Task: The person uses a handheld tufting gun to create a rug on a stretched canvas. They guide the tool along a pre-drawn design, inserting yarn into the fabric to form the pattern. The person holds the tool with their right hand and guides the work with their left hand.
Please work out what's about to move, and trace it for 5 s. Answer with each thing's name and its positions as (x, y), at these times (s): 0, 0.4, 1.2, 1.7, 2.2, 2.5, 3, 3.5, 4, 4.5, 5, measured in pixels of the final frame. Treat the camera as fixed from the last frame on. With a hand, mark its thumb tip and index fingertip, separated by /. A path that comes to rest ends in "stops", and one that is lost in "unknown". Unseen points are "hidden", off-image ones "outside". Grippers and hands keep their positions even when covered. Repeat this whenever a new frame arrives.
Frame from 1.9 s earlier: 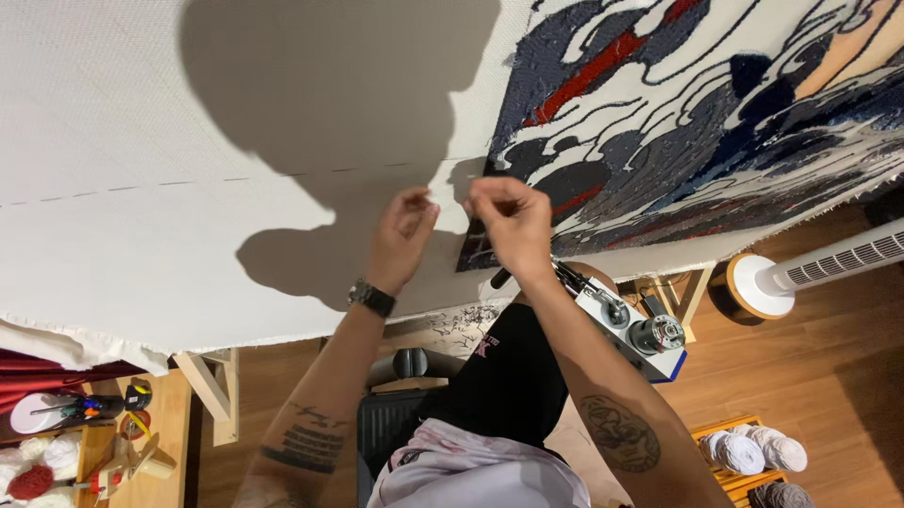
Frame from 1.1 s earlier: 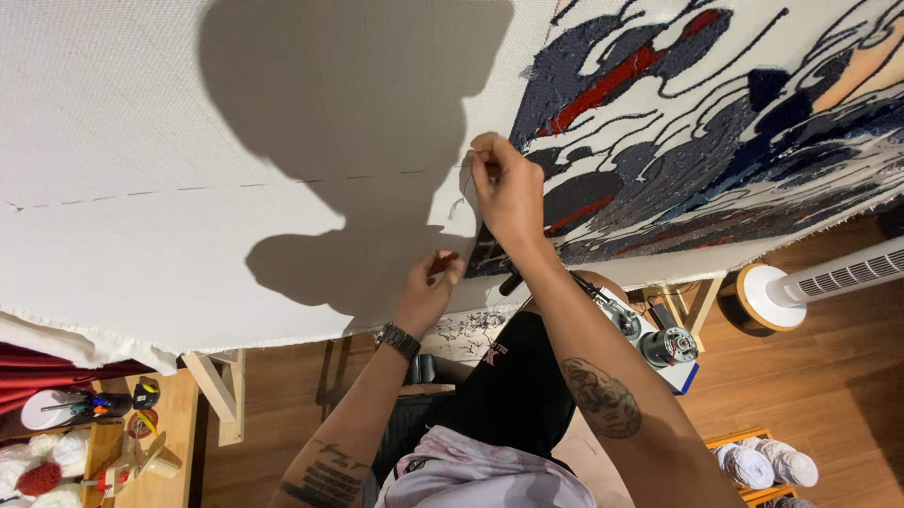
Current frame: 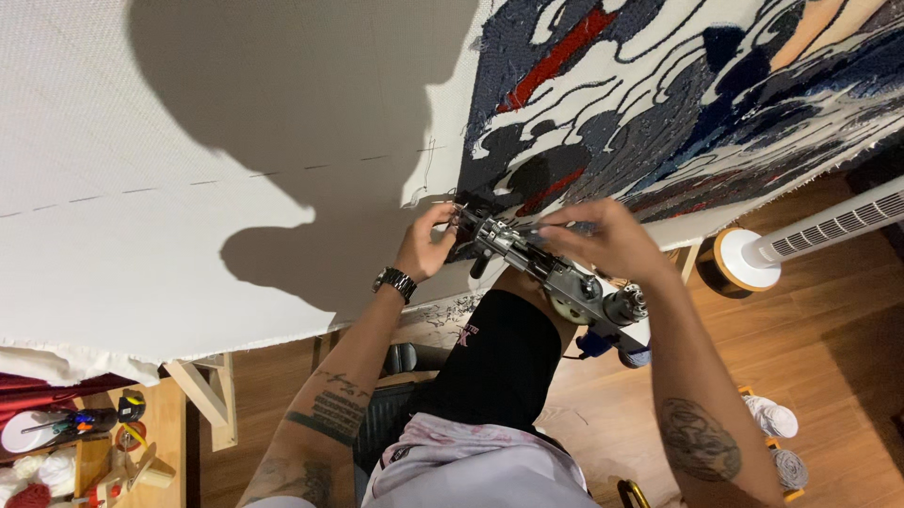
silver and blue tufting gun: (576, 286) (576, 288) (581, 288) (582, 291) (584, 289) (621, 275) (721, 231) (740, 220) (736, 205) (722, 190) (656, 188)
dark yarn strand: (524, 226) (560, 230) (576, 253) hidden hidden hidden hidden hidden hidden hidden hidden
left hand: (451, 233)/(455, 207) (453, 217)/(454, 210) (455, 214)/(461, 213) (466, 257)/(458, 222) (499, 259)/(497, 268) (533, 232)/(519, 252) (593, 171)/(579, 193) (600, 158)/(582, 184) (594, 153)/(583, 176) (584, 142)/(547, 171) (567, 132)/(561, 152)
right hand: (541, 237)/(532, 229) (601, 238)/(591, 228) (633, 261)/(623, 246) (584, 368)/(599, 324) (576, 333)/(605, 308) (624, 324)/(627, 320) (710, 295)/(708, 299) (723, 296)/(726, 280) (720, 282)/(710, 268) (703, 268)/(706, 271) (666, 284)/(684, 258)

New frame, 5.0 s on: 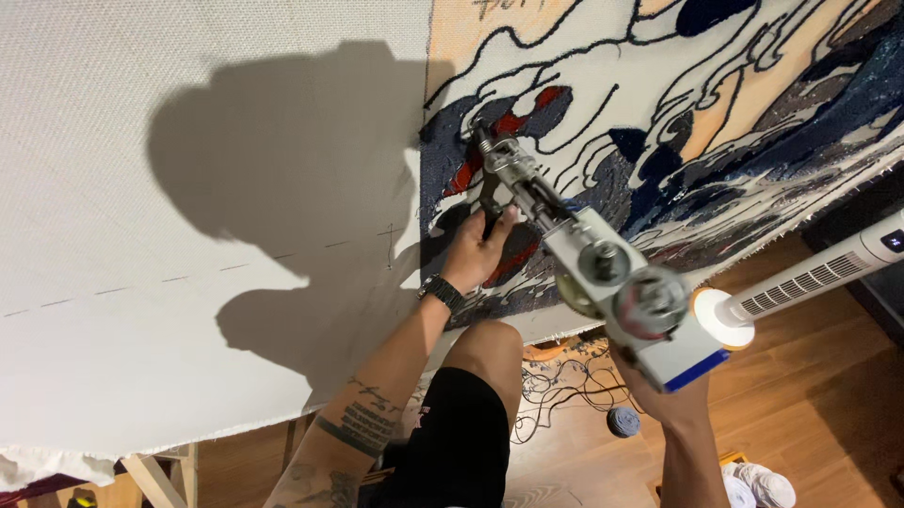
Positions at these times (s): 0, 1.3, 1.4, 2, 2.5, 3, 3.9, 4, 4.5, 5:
silver and blue tufting gun: (590, 261) (626, 261) (627, 262) (642, 277) (637, 273) (627, 263) (568, 248) (586, 243) stops
dark yarn strand: hidden (513, 294) hidden hidden hidden hidden (467, 280) (470, 278) (469, 285) (465, 286)
left hand: (511, 215)/(512, 231) (522, 218)/(527, 217) (523, 218)/(526, 221) (533, 233)/(497, 257) (529, 227)/(520, 240) (525, 217)/(494, 242) (470, 194)/(475, 197) (494, 200)/(481, 201) (516, 208)/(485, 213) (509, 208)/(502, 203)
right hand: (616, 348)/(629, 323) (619, 333)/(607, 321) (619, 334)/(609, 323) (640, 359)/(630, 341) (633, 349)/(621, 331) (621, 336)/(611, 322) (571, 330)/(595, 308) (577, 310)/(586, 311) (577, 324)/(569, 304) (578, 326)/(569, 309)

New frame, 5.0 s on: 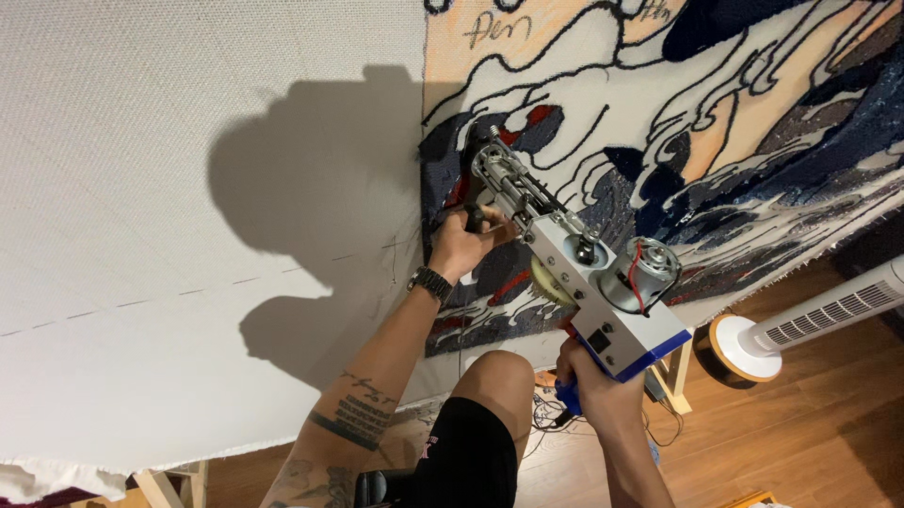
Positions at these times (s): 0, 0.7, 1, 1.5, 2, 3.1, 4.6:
silver and blue tufting gun: (579, 265) (583, 268) (578, 266) (587, 257) (615, 278) (649, 304) (612, 272)
dark yarn strand: (463, 308) (486, 291) (479, 295) (497, 293) (489, 299) (513, 314) (499, 293)
left hand: (509, 232)/(502, 226) (493, 213)/(473, 245) (486, 209)/(461, 245) (493, 201)/(474, 239) (524, 233)/(533, 240) (553, 262)/(548, 274) (534, 245)/(533, 248)
right hand: (570, 354)/(561, 336) (601, 333)/(577, 347) (569, 355)/(560, 336) (577, 332)/(568, 320) (608, 357)/(600, 334) (641, 396)/(638, 363) (612, 354)/(599, 332)

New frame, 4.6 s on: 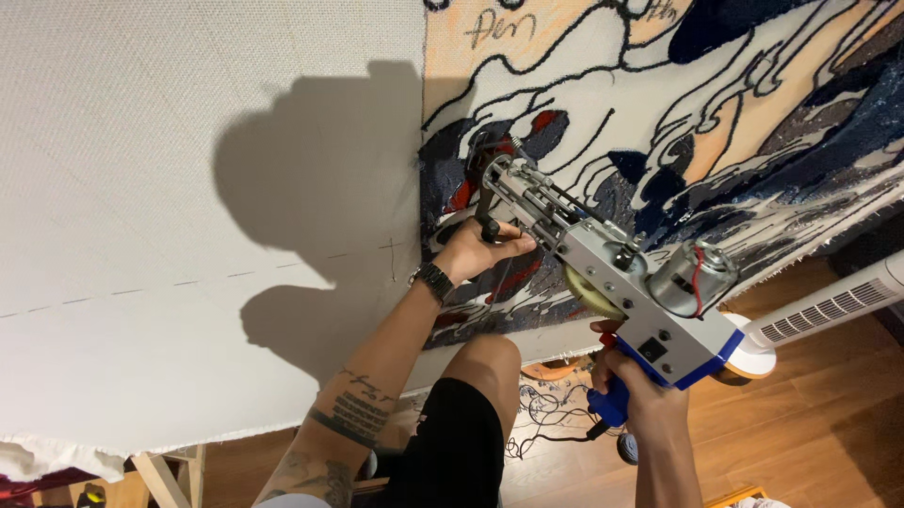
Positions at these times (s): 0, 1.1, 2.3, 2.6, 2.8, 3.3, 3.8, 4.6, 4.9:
silver and blue tufting gun: (610, 270) (577, 265) (604, 269) (617, 282) (645, 302) (684, 315) (705, 322) (690, 323) (681, 325)
dark yarn strand: (497, 289) (476, 304) (486, 299) (495, 295) (518, 306) (538, 313) (551, 330) stops
left hand: (533, 242)/(531, 245) (468, 247)/(512, 229) (520, 234)/(517, 227) (523, 234)/(515, 248) (542, 249)/(545, 242) (578, 248)/(578, 236) (506, 209)/(487, 169) (482, 167)/(475, 160) (515, 226)/(507, 218)
right hand: (609, 351)/(596, 330) (579, 352)/(583, 370) (601, 350)/(587, 327) (615, 361)/(601, 335) (640, 385)/(636, 360) (668, 411)/(648, 372) (690, 419)/(671, 381) (678, 420)/(675, 386) (672, 419)/(667, 386)

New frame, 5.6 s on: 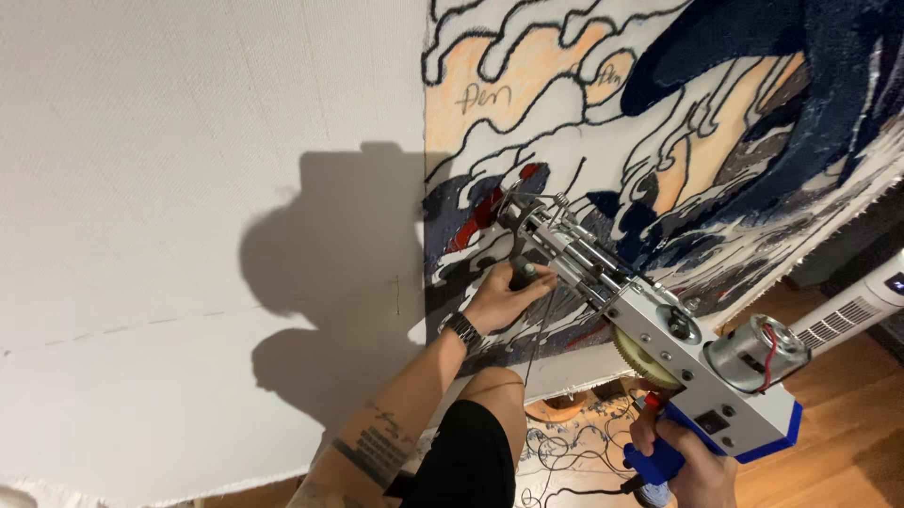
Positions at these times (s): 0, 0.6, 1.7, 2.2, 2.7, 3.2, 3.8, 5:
silver and blue tufting gun: (657, 332) (694, 355) (741, 365) (756, 322) (754, 260) (797, 255) (810, 266) (775, 279)
dark yarn strand: (535, 346) (558, 361) (589, 358) (594, 333) (583, 265) (607, 287) (605, 302) (589, 325)
left hand: (551, 287)/(558, 279) (581, 306)/(568, 310) (621, 312)/(625, 308) (627, 281)/(632, 280) (628, 222)/(628, 226) (639, 237)/(634, 243) (656, 239)/(640, 248) (617, 253)/(609, 251)
right hand: (661, 418)/(652, 397) (698, 452)/(672, 410) (752, 460)/(727, 409) (774, 404)/(733, 367) (787, 334)/(739, 322) (833, 304)/(823, 342) (844, 334)/(842, 341) (805, 348)/(810, 377)

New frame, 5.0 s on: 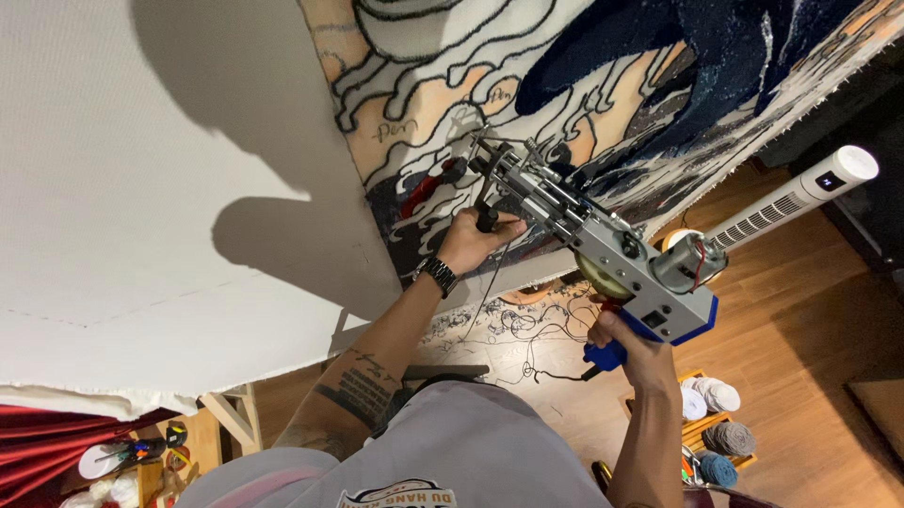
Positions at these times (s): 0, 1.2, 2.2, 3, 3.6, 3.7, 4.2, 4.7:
silver and blue tufting gun: (612, 254) (590, 242) (573, 218) (560, 207) (568, 205) (571, 207) (605, 237) (615, 240)
dark yarn strand: (489, 288) (492, 264) (491, 253) (485, 254) (489, 250) (492, 251) (502, 260) (502, 266)
left hand: (519, 226)/(517, 220) (511, 205)/(510, 206) (492, 183)/(478, 206) (480, 164)/(470, 197) (485, 158)/(463, 184) (501, 162)/(475, 181) (529, 196)/(529, 194) (533, 201)/(534, 199)
right hand: (604, 309)/(607, 325) (585, 295)/(576, 299) (567, 271)/(560, 274) (557, 265)/(552, 272) (562, 271)/(566, 290) (562, 273)/(566, 295) (597, 292)/(602, 320) (609, 297)/(609, 314)

